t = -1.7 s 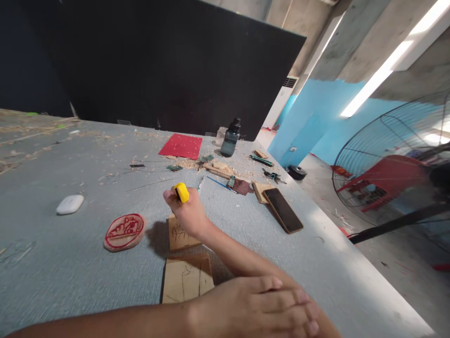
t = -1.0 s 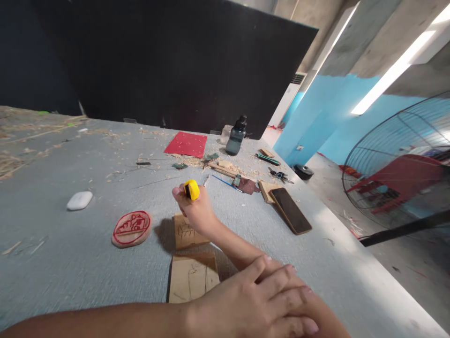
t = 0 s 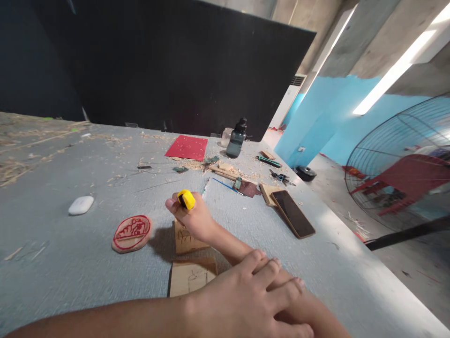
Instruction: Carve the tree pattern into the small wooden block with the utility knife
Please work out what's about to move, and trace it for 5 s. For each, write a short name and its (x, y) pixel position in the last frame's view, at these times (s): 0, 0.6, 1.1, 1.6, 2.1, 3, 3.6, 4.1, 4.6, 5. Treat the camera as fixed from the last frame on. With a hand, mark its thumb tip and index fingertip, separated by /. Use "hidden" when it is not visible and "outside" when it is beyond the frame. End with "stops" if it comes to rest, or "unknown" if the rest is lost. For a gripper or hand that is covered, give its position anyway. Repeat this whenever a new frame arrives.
yellow utility knife: (186, 201) (189, 197) (197, 192) (189, 196) (193, 194) (188, 197) stops
left hand: (290, 327)/(314, 326) (286, 324)/(319, 312) (283, 312)/(304, 311) (283, 317)/(315, 312) (283, 322)/(299, 310) (279, 321)/(300, 311) (282, 308)/(303, 313) (279, 305)/(305, 313) (281, 301)/(307, 309) (285, 305)/(297, 309)
right hand: (164, 201)/(182, 213) (165, 198)/(183, 211) (172, 191)/(186, 203) (165, 198)/(182, 210) (168, 195)/(184, 207) (163, 199)/(184, 210) (162, 200)/(183, 210) (159, 203)/(182, 212) stops

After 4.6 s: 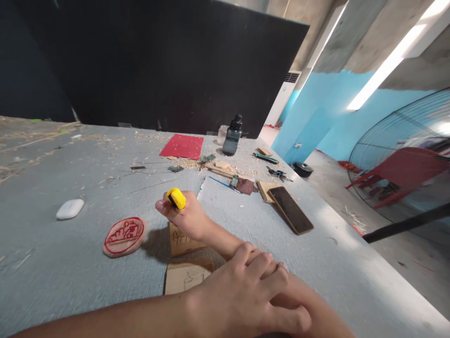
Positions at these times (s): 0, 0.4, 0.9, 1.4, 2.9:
left hand: (280, 301)/(306, 307) (284, 304)/(296, 307) (279, 300)/(314, 311) stops

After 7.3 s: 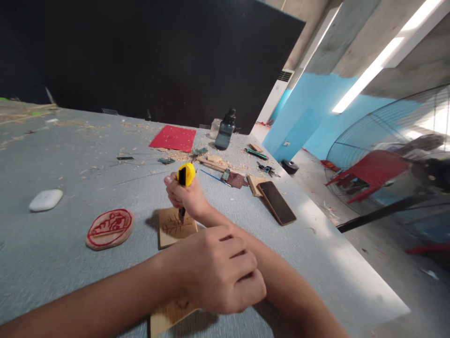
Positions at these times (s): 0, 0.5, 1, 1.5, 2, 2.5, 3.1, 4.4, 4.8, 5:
yellow utility knife: (185, 181) (222, 219) (215, 219) (214, 218) (212, 221) (218, 219) (213, 218) (212, 224) (208, 223) (208, 224)
small wooden block with tree pattern: (177, 226) (177, 226) (170, 219) (176, 224) (177, 225) (177, 224) (177, 226) stops
left hand: (255, 282)/(250, 279) (161, 217)/(165, 214) (182, 226)/(177, 200) (183, 234)/(179, 203) (182, 239)/(179, 202) (182, 238)/(179, 203) (182, 238)/(181, 205) stops
right hand: (161, 175)/(179, 190) (208, 201)/(211, 218) (210, 215)/(198, 218) (199, 218)/(198, 216) (197, 217)/(193, 222) (204, 214)/(199, 218) (199, 215)/(195, 218) (201, 227)/(194, 223) stops

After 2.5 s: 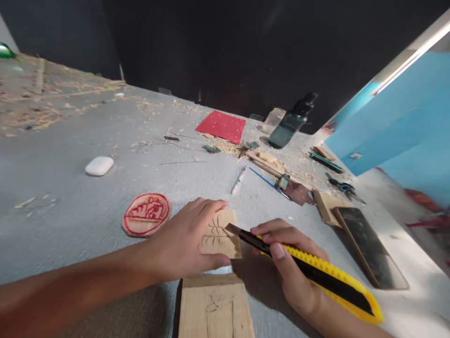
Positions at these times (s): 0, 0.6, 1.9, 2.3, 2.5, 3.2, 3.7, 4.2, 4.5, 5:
yellow utility knife: (302, 266) (296, 262) (293, 272) (288, 270) (286, 269) (271, 274) (260, 278) (232, 271) (234, 275) (235, 277)
left hand: (224, 257)/(227, 207) (224, 256)/(229, 212) (225, 259)/(231, 215) (226, 260)/(232, 217) (225, 259)/(232, 217) (225, 262)/(237, 221) (226, 259)/(242, 228) (224, 257)/(235, 220) (229, 259)/(240, 226) (226, 255)/(238, 230)
right hand: (272, 242)/(264, 247) (264, 242)/(258, 246) (263, 262)/(257, 255) (263, 262)/(255, 256) (262, 260)/(253, 253) unknown

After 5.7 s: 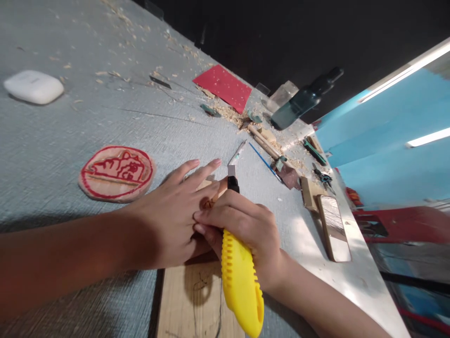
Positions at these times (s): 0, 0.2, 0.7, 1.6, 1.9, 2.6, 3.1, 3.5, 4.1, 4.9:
yellow utility knife: (238, 256) (239, 254) (238, 256) (236, 259) (236, 258) (242, 258) (251, 255) (230, 261) (232, 258) (228, 261)
left hand: (213, 227)/(232, 202) (208, 224)/(230, 201) (208, 226)/(236, 200) (205, 219)/(239, 197) (206, 220)/(240, 196) unknown
right hand: (198, 228)/(194, 223) (200, 229)/(192, 220) (200, 225)/(194, 222) (196, 225)/(192, 223) (198, 222)/(192, 224) (200, 226)/(195, 219) (212, 220)/(210, 218) (203, 239)/(189, 222) (204, 234)/(193, 220) (204, 235)/(190, 222)

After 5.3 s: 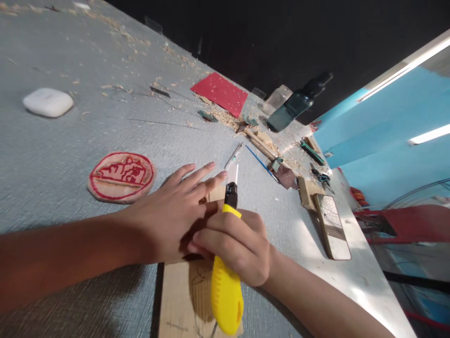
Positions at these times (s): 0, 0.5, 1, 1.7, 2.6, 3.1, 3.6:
yellow utility knife: (227, 263) (227, 269) (223, 253) (222, 250) (217, 248) (218, 250) (224, 249)
left hand: (202, 238)/(226, 207) (200, 230)/(227, 205) (199, 222)/(225, 193) (199, 222)/(225, 192) (204, 220)/(223, 194) (201, 220)/(226, 187) (199, 221)/(223, 192)
right hand: (195, 245)/(191, 237) (199, 251)/(189, 241) (194, 225)/(191, 216) (195, 222)/(191, 216) (195, 219)/(193, 217) (196, 218)/(193, 215) (195, 223)/(191, 214)

